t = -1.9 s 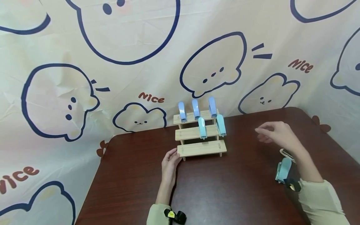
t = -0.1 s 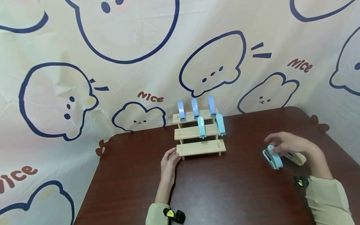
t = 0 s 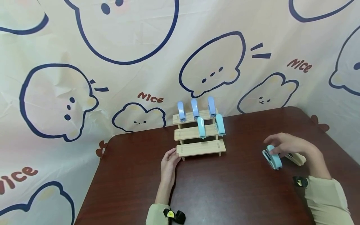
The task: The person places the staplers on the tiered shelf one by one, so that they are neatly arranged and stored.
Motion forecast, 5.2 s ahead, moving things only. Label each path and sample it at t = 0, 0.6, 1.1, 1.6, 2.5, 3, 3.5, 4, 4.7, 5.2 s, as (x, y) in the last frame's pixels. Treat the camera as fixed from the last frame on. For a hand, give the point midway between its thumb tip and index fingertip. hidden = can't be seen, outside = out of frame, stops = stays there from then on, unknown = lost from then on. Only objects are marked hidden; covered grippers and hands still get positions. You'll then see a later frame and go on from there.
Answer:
light turquoise stapler: (273, 157) (263, 147) (260, 142) (259, 141) (257, 142) stops
right hand: (262, 149) (255, 138) (255, 133) (254, 133) (251, 135) (251, 135) (251, 135) (251, 135) (251, 135) (251, 132)

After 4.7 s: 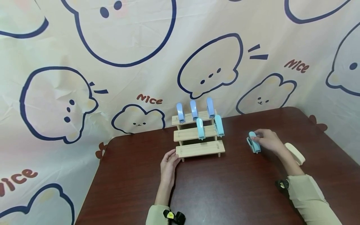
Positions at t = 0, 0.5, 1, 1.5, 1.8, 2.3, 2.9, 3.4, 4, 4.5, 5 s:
light turquoise stapler: (254, 142) (254, 141) (254, 139) (254, 135) (253, 129) (243, 124) (237, 120) (229, 119) (212, 120) (198, 124) (193, 128)
right hand: (249, 135) (250, 132) (252, 129) (254, 123) (255, 119) (246, 113) (240, 108) (232, 108) (215, 109) (199, 114) (191, 119)

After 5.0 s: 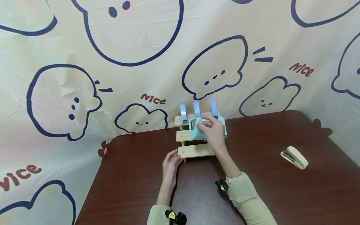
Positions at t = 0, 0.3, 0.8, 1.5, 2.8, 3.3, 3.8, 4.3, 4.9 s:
light turquoise stapler: (196, 129) (194, 130) (192, 132) (189, 133) stops
right hand: (194, 120) (192, 121) (188, 124) (184, 127) (183, 127) (183, 127) (184, 125) (205, 119) (241, 119)

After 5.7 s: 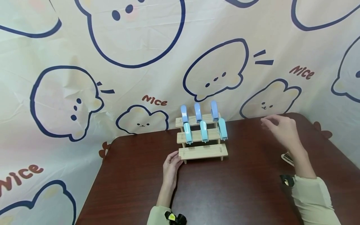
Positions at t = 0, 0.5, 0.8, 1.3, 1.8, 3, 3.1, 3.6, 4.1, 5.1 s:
cream stapler: (289, 159) (289, 159) (289, 159) (289, 159) (289, 159) (295, 160) (293, 158) (288, 152) (282, 144) (266, 136)
right hand: (259, 120) (267, 128) (271, 132) (274, 140) (275, 145) (283, 151) (283, 150) (282, 145) (277, 135) (263, 126)

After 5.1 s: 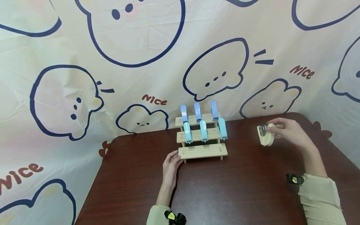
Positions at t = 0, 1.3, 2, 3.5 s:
cream stapler: (266, 136) (245, 139) (237, 145) (224, 152)
right hand: (263, 126) (241, 130) (231, 135) (220, 143)

